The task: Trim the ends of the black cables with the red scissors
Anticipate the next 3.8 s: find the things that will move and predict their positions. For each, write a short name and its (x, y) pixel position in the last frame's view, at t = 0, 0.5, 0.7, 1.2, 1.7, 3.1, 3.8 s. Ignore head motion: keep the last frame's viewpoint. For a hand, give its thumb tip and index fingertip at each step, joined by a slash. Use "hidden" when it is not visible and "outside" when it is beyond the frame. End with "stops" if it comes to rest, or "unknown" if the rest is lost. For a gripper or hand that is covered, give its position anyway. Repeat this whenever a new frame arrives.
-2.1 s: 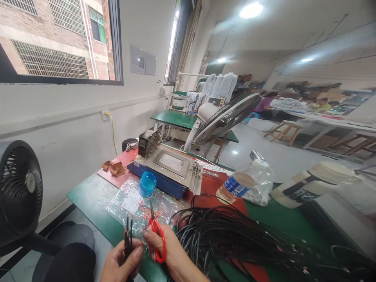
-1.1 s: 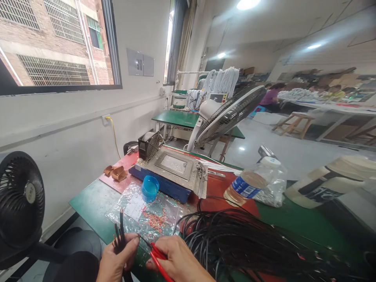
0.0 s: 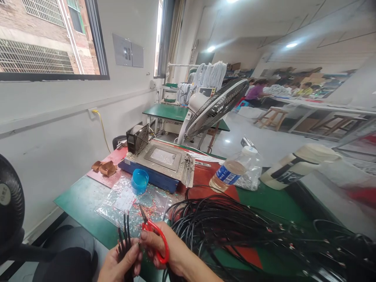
left hand: (139, 243)/(141, 244) (138, 244)/(141, 245) (138, 244)/(140, 246) (136, 248)/(141, 257) (136, 249)/(140, 255) (136, 248)/(135, 238) (133, 243)/(132, 237)
right hand: (141, 232)/(146, 249) (140, 237)/(146, 251) (140, 240)/(147, 253) (139, 245)/(144, 253) (140, 247)/(145, 255) (140, 234)/(145, 254) (138, 240)/(144, 254)

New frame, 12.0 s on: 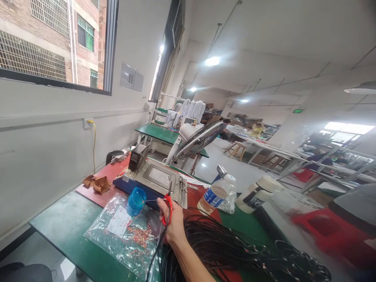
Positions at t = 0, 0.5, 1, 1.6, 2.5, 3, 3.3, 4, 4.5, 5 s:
red-handled scissors: (165, 204) (214, 218) (187, 240) (147, 272) (152, 263) (164, 251) (160, 259) (162, 252) (163, 252) (161, 256)
bunch of black cables: hidden hidden outside (108, 269) (118, 258) (134, 271) (133, 270) (134, 270) (135, 271) (137, 279)
single black cable: (159, 244) (199, 251) hidden hidden hidden hidden hidden hidden hidden hidden
right hand: (159, 199)/(161, 207) (203, 211)/(204, 215) unknown

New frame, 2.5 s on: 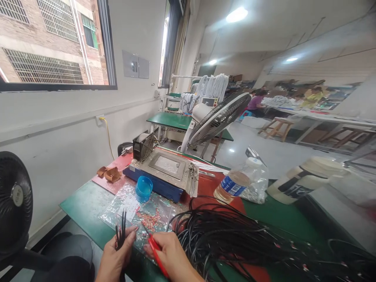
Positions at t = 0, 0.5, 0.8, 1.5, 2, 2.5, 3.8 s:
red-handled scissors: (154, 246) (162, 236) (158, 244) (160, 238) (161, 237) (159, 241) (149, 263)
bunch of black cables: (121, 239) (133, 251) (131, 251) (133, 251) (134, 251) (136, 258) (123, 255)
left hand: (135, 231)/(136, 230) (147, 246)/(147, 247) (145, 245)/(146, 252) (146, 247)/(147, 266) (147, 247)/(147, 259) (150, 257)/(149, 266) (138, 249)/(137, 245)
right hand: (146, 246)/(160, 254) (153, 240)/(157, 254) (149, 252)/(155, 259) (152, 238)/(156, 261) (153, 240)/(157, 256) (151, 252)/(155, 261) (145, 270)/(142, 264)

